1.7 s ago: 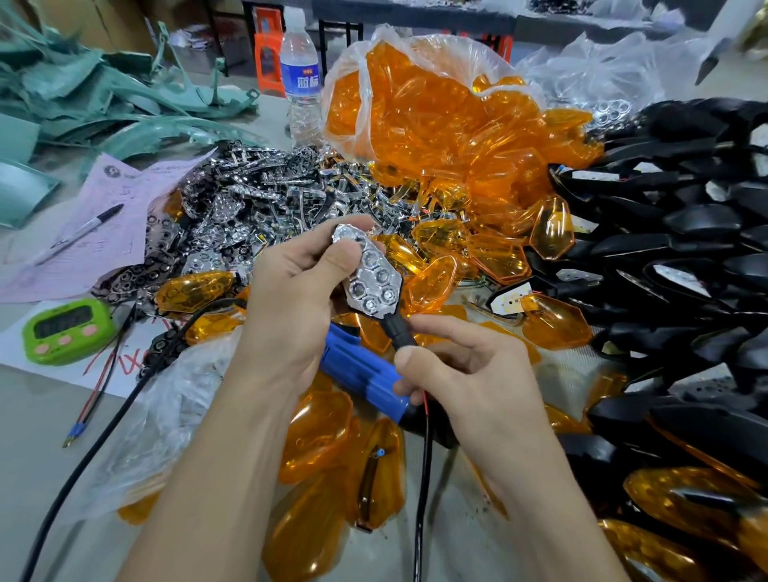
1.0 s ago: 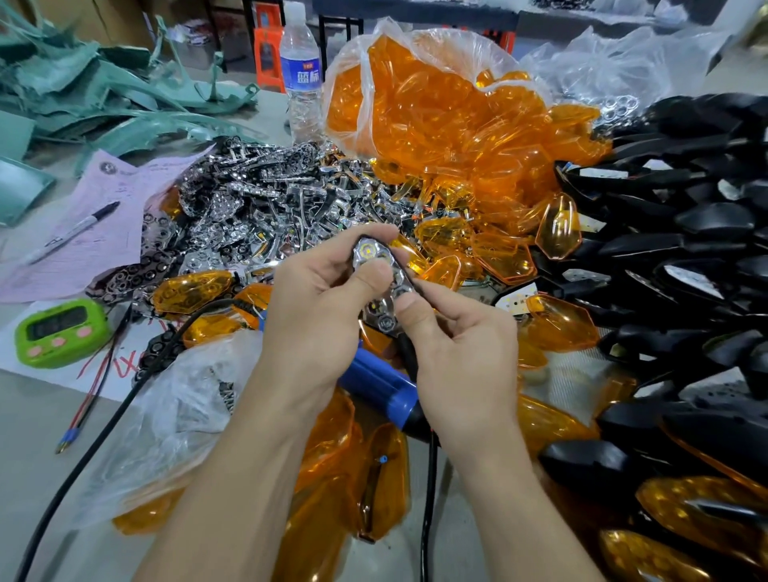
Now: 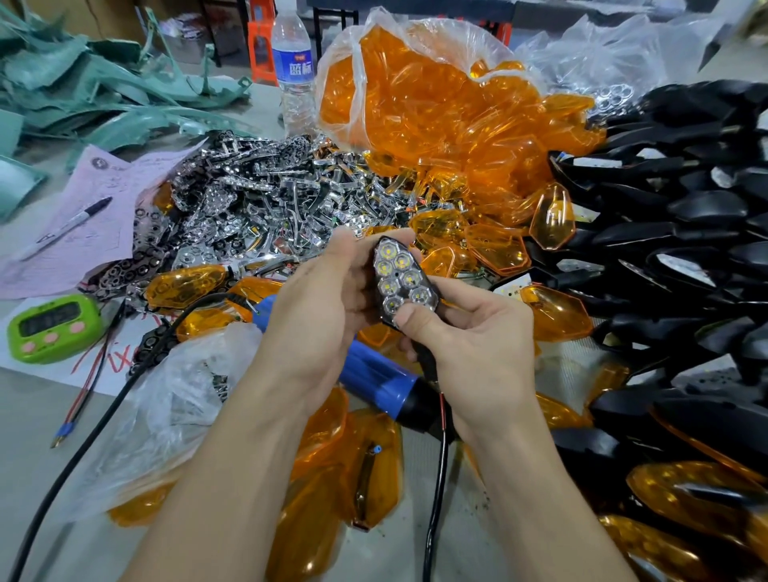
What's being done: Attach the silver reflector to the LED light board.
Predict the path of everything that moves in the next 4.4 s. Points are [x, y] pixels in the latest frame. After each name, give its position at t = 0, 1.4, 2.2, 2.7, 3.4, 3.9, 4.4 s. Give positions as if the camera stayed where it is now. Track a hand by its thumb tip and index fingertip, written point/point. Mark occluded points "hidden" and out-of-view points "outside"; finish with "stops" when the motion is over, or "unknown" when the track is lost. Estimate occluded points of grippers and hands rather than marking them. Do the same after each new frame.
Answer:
black LED lamp housing with cable: [414, 314] [408, 344] [433, 351] [392, 352] [328, 387] [349, 385] [388, 367]
silver reflector: [402, 282] [387, 290] [422, 305] [381, 307] [319, 341] [339, 339] [368, 324]
orange lamp cover with chrome strip: [372, 468] [372, 468] [372, 468] [372, 468] [360, 512] [460, 427] [404, 347]
left hand: [353, 228]/[409, 245] [395, 257]/[417, 261] [424, 269]/[452, 273] [373, 281]/[392, 305] [312, 313]/[325, 328] [329, 311]/[340, 310] [369, 298]/[366, 305]
right hand: [394, 309]/[400, 279] [407, 282]/[389, 277] [440, 272]/[438, 348] [444, 300]/[422, 334] [310, 544]/[359, 498] [421, 440]/[420, 419] [425, 306]/[419, 324]

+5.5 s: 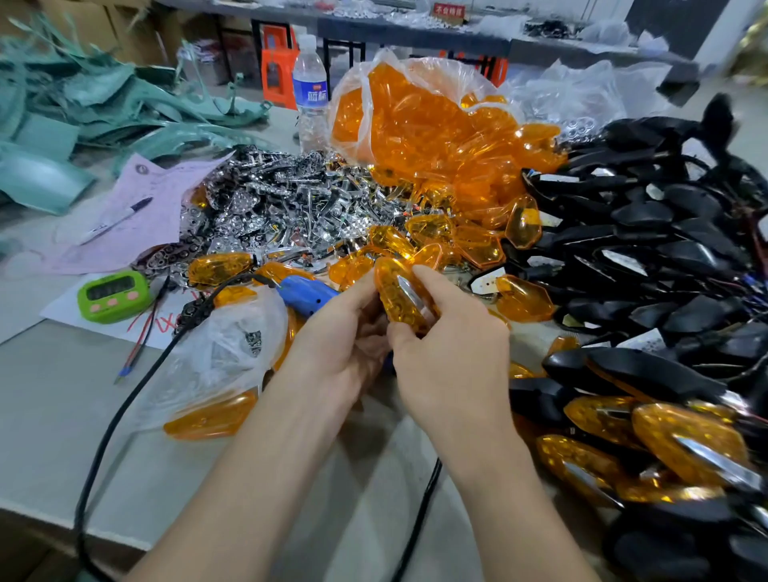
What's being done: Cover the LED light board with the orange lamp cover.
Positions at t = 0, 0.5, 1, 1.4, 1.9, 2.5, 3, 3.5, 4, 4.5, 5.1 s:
black LED lamp housing with cable: [386, 314] [389, 309] [409, 310] [441, 293] [423, 292] [434, 295] [432, 275] [408, 275] [416, 278] [410, 311] [402, 276]
orange lamp cover with chrome strip: [404, 296] [412, 291] [414, 267] [413, 286] [397, 298] [406, 293] [411, 258] [390, 264] [399, 267] [408, 276] [423, 257]
left hand: [391, 270]/[407, 285] [389, 270]/[409, 277] [419, 282]/[413, 270] [406, 294]/[414, 264] [386, 281]/[391, 263] [382, 251]/[429, 268] [408, 220]/[429, 223] [372, 234]/[393, 245] [379, 235]/[400, 248] [391, 225]/[419, 237] [444, 285]/[420, 212]

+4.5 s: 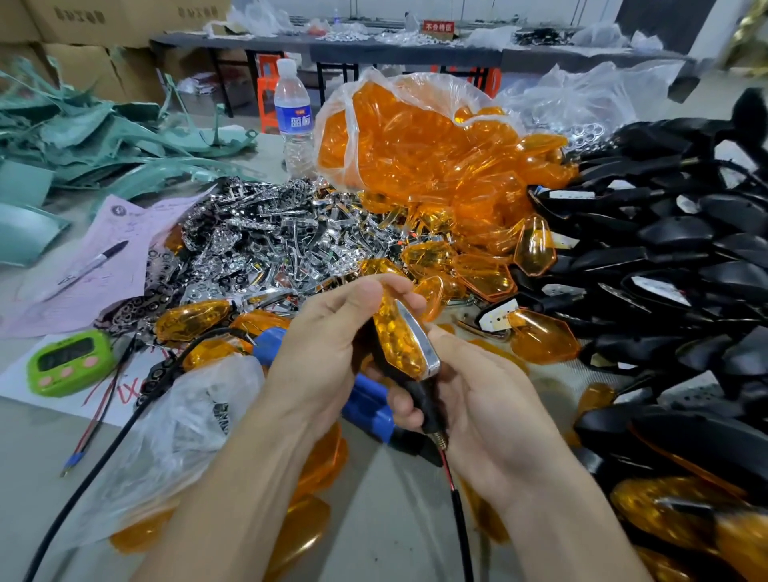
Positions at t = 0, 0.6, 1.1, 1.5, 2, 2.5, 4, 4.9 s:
black LED lamp housing with cable: [408, 379] [396, 335] [400, 328] [420, 342] [404, 348] [384, 368] [406, 306] [413, 305]
orange lamp cover with chrome strip: [403, 337] [420, 312] [427, 310] [443, 322] [426, 324] [404, 342] [407, 334] [418, 329]
left hand: [379, 275]/[414, 287] [448, 345]/[414, 254] [446, 334]/[419, 266] [405, 339]/[432, 296] [437, 373]/[431, 273] [408, 402]/[414, 275] [393, 318]/[436, 301] [415, 306]/[428, 283]
right hand: [419, 330]/[384, 335] [433, 324]/[387, 323] [434, 328]/[384, 325] [453, 318]/[391, 321] [444, 320]/[391, 330] [414, 334]/[392, 351] [386, 354]/[396, 293] [408, 348]/[412, 291]

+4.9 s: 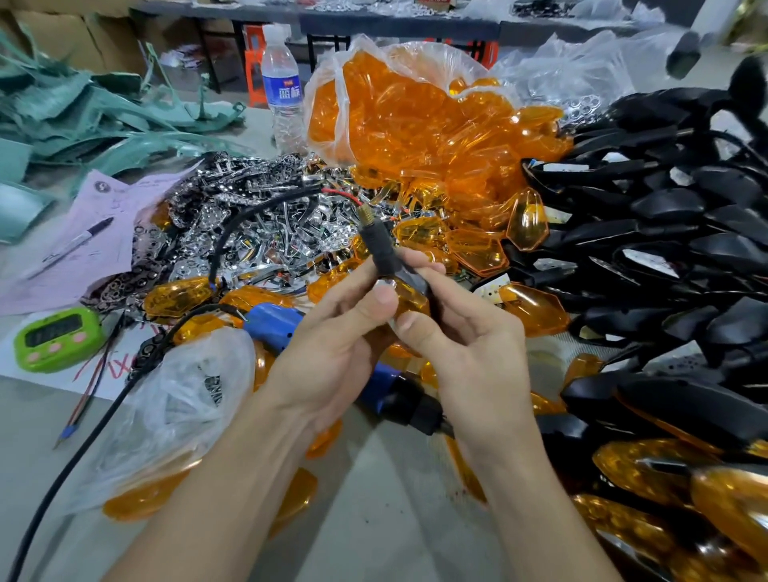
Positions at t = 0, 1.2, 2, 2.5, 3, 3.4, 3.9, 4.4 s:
black LED lamp housing with cable: [403, 276] [415, 310] [410, 311] [406, 270] [410, 283] [424, 274] [448, 267] [409, 254]
orange lamp cover with chrome strip: [408, 300] [395, 315] [384, 313] [413, 323] [420, 328] [434, 305] [474, 287] [429, 268]
left hand: [405, 275]/[419, 254] [401, 319]/[414, 289] [397, 332]/[420, 305] [398, 282]/[414, 292] [389, 301]/[421, 270] [400, 289]/[414, 269] [441, 299]/[462, 240] [401, 269]/[427, 231]
right hand: [399, 320]/[403, 263] [401, 331]/[416, 283] [402, 352]/[406, 297] [437, 311]/[401, 292] [428, 320]/[408, 280] [419, 312]/[421, 267] [429, 317]/[443, 239] [425, 269]/[410, 228]

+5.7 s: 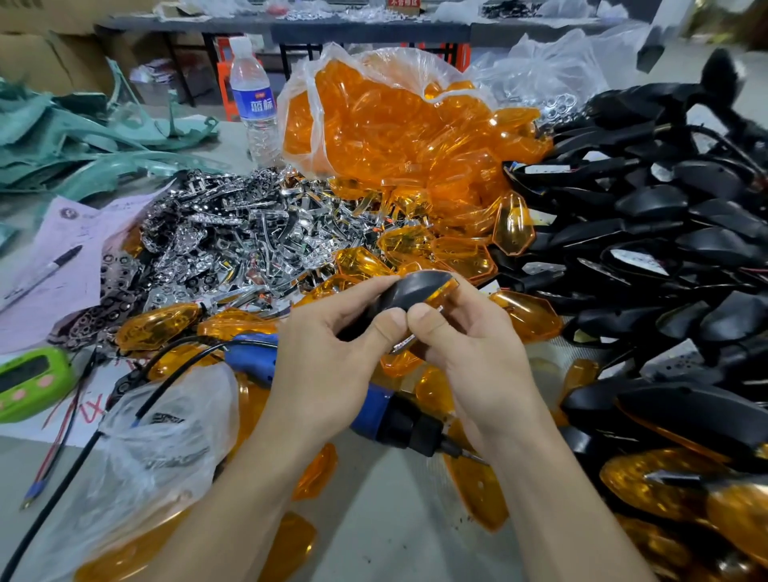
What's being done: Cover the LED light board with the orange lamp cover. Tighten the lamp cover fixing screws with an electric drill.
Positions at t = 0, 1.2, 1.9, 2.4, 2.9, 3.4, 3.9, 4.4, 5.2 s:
black LED lamp housing with cable: [400, 298] [379, 223] [378, 346] [404, 339] [371, 323] [108, 332] [115, 376] [142, 391] [281, 385]
orange lamp cover with chrome strip: [432, 302] [342, 208] [336, 305] [371, 316] [338, 337] [155, 339] hidden hidden hidden
left hand: [397, 313]/[399, 271] [354, 250]/[396, 228] [376, 301]/[376, 271] [390, 351]/[400, 305] [399, 331]/[394, 315] [47, 302]/[132, 286] [76, 335]/[127, 348] [109, 335]/[152, 381] [230, 338]/[253, 409]
right hand: [406, 307]/[394, 287] [373, 260]/[356, 211] [355, 393]/[346, 300] [370, 389]/[367, 327] [368, 366]/[357, 329] [263, 364]/[234, 370] [209, 406]/[199, 410] [214, 375]/[195, 384] [288, 335]/[278, 327]

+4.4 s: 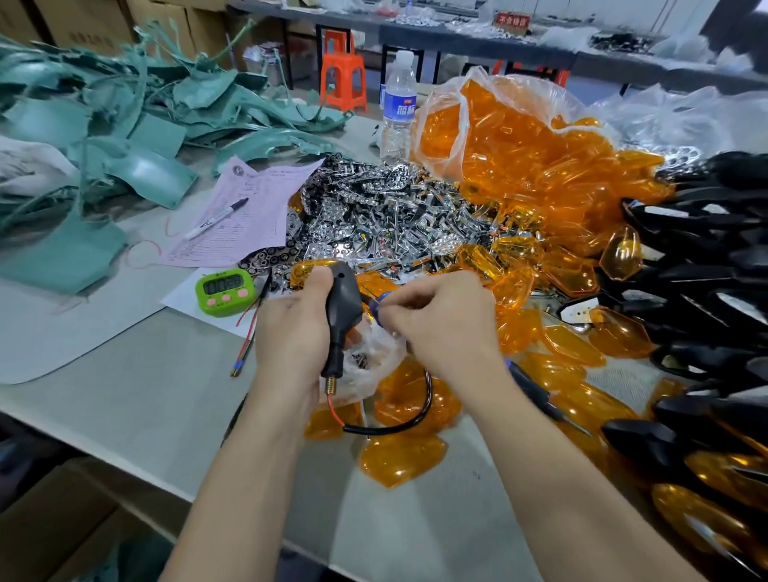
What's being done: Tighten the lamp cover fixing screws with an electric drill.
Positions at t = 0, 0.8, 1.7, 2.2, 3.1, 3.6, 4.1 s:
black LED lamp housing with cable: [342, 310] [455, 325] [451, 330] [376, 287] [346, 271] [416, 322] [427, 324]
blue electric drill: [509, 370] [509, 370] [509, 370] [433, 323] [688, 164] [735, 122] outside
left hand: [325, 265]/[354, 303] [439, 282]/[422, 340] [437, 282]/[420, 344] [351, 241]/[390, 278] [332, 226]/[353, 261] [402, 278]/[404, 330] [412, 278]/[427, 325]
right hand: [385, 312]/[379, 313] [472, 290]/[478, 282] [451, 323]/[471, 319] [447, 366]/[440, 313] [620, 193]/[634, 190] [581, 172]/[610, 173] [591, 152]/[628, 139]

